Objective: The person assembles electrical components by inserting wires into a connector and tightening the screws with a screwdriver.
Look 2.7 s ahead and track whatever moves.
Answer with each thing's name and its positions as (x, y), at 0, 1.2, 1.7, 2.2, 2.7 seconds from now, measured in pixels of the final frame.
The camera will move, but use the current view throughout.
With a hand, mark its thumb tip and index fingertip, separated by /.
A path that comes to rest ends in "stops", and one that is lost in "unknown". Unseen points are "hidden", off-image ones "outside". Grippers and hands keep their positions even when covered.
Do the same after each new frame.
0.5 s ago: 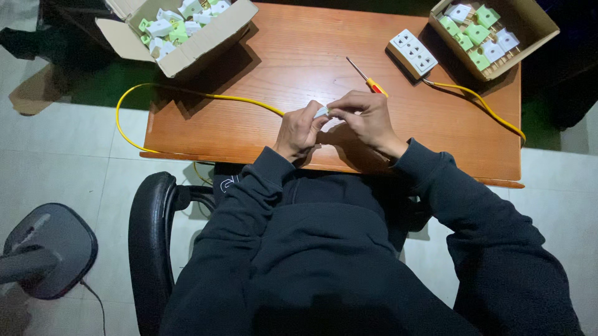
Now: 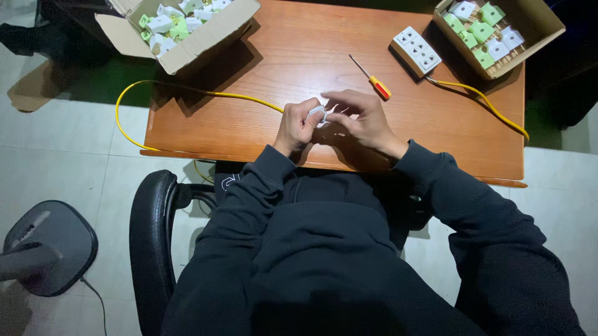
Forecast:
white plug housing: (319, 114) (332, 88) (347, 78) (338, 92) hidden
left hand: (325, 111)/(317, 119) (329, 109)/(323, 94) (330, 109)/(326, 95) (328, 110)/(324, 96) (327, 108)/(321, 93)
right hand: (323, 115)/(323, 97) (337, 91)/(336, 77) (349, 81)/(355, 70) (349, 85)/(348, 74) (335, 94)/(336, 80)

